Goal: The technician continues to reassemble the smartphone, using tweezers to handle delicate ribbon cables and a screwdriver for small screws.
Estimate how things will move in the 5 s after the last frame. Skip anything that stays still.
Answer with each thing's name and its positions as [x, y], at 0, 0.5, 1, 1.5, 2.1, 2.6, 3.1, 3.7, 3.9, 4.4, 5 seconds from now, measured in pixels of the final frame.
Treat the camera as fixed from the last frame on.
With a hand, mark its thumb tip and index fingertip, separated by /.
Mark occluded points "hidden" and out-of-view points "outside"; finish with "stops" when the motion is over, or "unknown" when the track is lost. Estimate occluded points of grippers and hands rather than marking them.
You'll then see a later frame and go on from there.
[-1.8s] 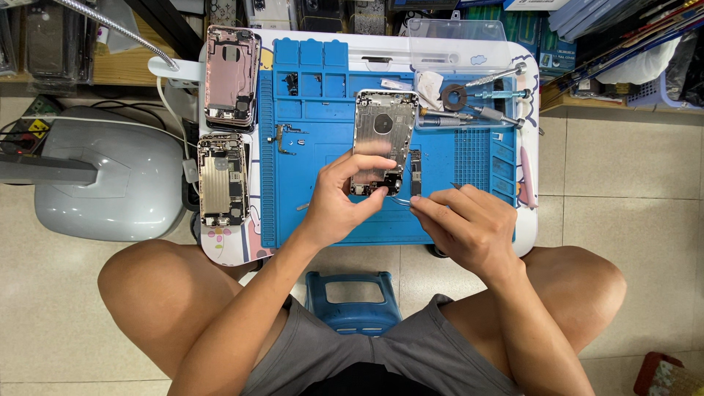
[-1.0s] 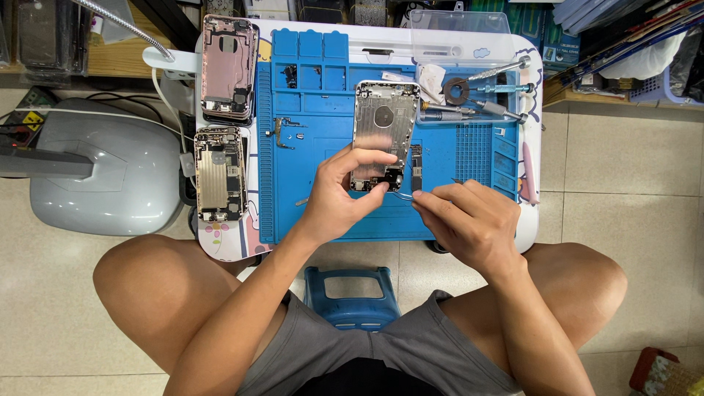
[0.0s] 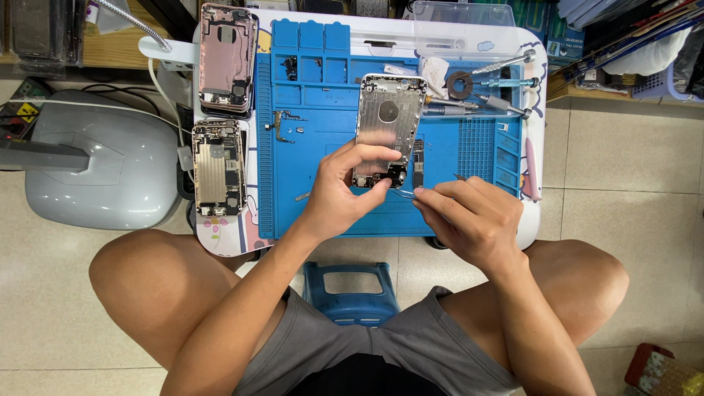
silver phone back housing: [388, 132] [390, 135] [393, 138] [393, 137] [393, 135] [388, 134] [387, 139] [388, 140] [384, 137] [386, 133] [391, 151]
curved metal tweezers: [425, 197] [423, 200] [422, 202] [418, 202] [418, 202] [418, 202] [415, 204] [415, 204] [417, 202] [418, 200] [504, 171]
left hand: [389, 182]/[399, 157] [389, 180]/[400, 158] [386, 174]/[400, 163] [387, 175]/[399, 163] [388, 175]/[398, 162] [388, 173]/[398, 143] [386, 175]/[396, 139] [388, 176]/[396, 137] [385, 172]/[393, 134] [385, 173]/[394, 136] [385, 184]/[398, 174]
right hand: [427, 190]/[416, 194] [424, 193]/[415, 198] [428, 196]/[418, 199] [423, 197]/[413, 199] [423, 196]/[415, 199] [422, 193]/[416, 199] [416, 198]/[410, 203] [417, 199]/[410, 202] [416, 196]/[412, 200] [420, 193]/[418, 196] [502, 168]/[500, 156]

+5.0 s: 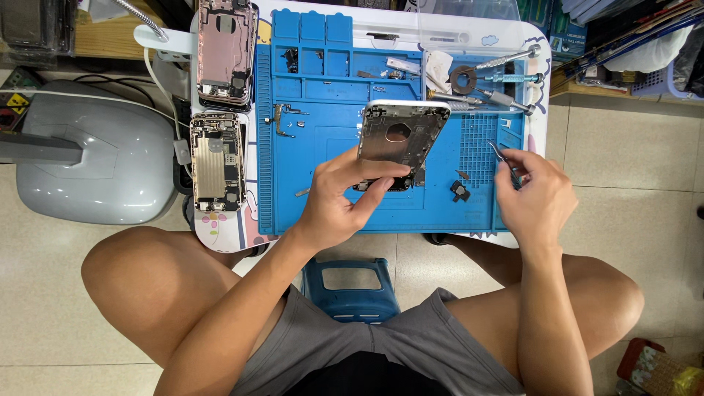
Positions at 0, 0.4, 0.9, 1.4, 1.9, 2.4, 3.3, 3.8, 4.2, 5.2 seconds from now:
silver phone back housing: [397, 146] [386, 134] [391, 140] [393, 147] [392, 155] [394, 163] [396, 155] stops
curved metal tweezers: [508, 167] [501, 178] [503, 184] stops
small black speaker module: [460, 191] [460, 191] [460, 191] [458, 193] [461, 198] [466, 182] [403, 190] stops
left hand: [390, 179]/[404, 170] [382, 169]/[400, 143] [386, 171]/[404, 147] [395, 180]/[408, 161] [393, 188]/[405, 168] [393, 185]/[408, 172] [394, 176]/[411, 162] stops
right hand: [506, 164]/[504, 152] [501, 179]/[501, 170] [472, 200]/[456, 186] [465, 199]/[457, 185] [467, 196]/[463, 190] [476, 178]/[470, 170] [421, 193]/[413, 186] [416, 191]/[409, 191] [412, 191]/[408, 194] [409, 186]/[412, 186]

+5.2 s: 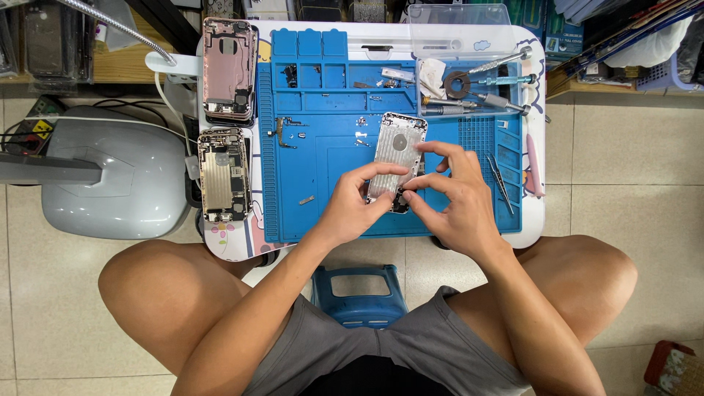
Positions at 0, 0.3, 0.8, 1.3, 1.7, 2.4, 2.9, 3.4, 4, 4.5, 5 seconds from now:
silver phone back housing: [396, 163] [398, 161] [394, 160] [384, 152] [379, 151] [391, 176] [365, 179] stops
small black speaker module: [403, 198] [404, 196] [402, 194] [398, 183] [400, 176] [425, 171] [389, 169] stops
left hand: [390, 193]/[408, 170] [392, 194]/[408, 170] [394, 195]/[406, 168] [388, 187]/[397, 162] [393, 187]/[396, 157] [328, 165]/[334, 152] [366, 195]/[374, 165] [367, 184]/[374, 169] [381, 176]/[381, 173] stops
right hand: [407, 189]/[409, 190] [409, 187]/[407, 188] [406, 187]/[406, 185] [399, 185]/[396, 175] [403, 179]/[397, 170] [431, 163]/[415, 158] [393, 163]/[383, 162] [390, 163]/[384, 158] [389, 162]/[387, 160] [395, 169]/[391, 161] [395, 169]/[392, 165]

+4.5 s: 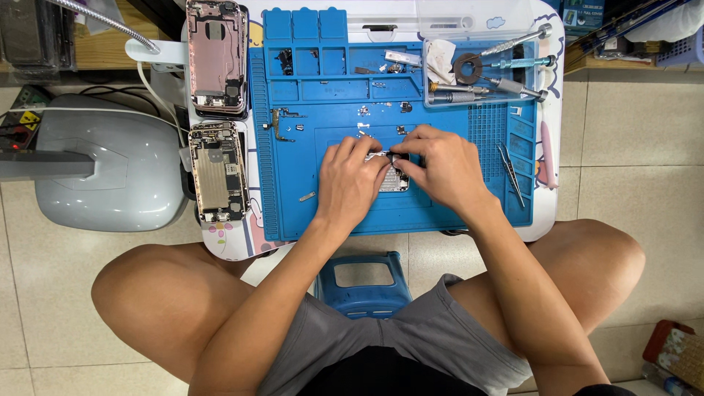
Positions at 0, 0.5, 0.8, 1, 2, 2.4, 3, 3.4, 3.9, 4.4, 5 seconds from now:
left hand: [386, 164]/[385, 166] [385, 165]/[383, 165] [386, 164]/[383, 165] [385, 164]/[382, 167] [384, 167]/[381, 169] [383, 168]/[378, 169] [379, 168]/[377, 169] [380, 176]/[387, 170] stops

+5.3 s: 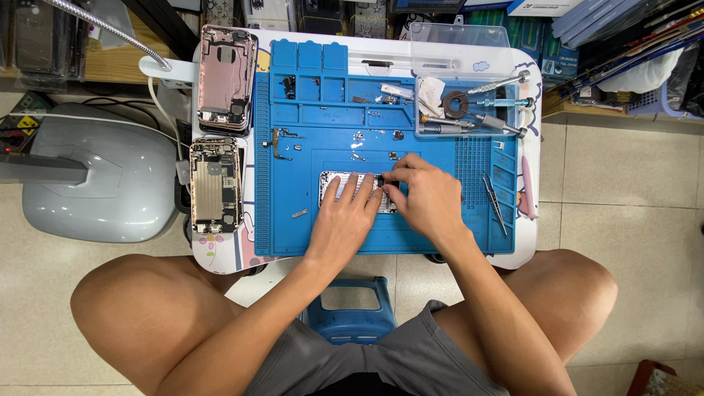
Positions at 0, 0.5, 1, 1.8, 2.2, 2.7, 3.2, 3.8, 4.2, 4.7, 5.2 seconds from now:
left hand: [369, 202]/[378, 193] [368, 203]/[381, 194] [368, 204]/[380, 194] [370, 204]/[379, 193] [369, 206]/[379, 192] [370, 204]/[380, 190] [368, 205]/[380, 192] [368, 192]/[375, 189] [374, 186]/[374, 187] stops
right hand: [391, 187]/[389, 183] [392, 186]/[389, 184] [392, 184]/[388, 177] [442, 189]/[440, 187] [394, 199]/[393, 185] [392, 191]/[391, 186] [392, 189]/[391, 188] [390, 188]/[392, 189] stops

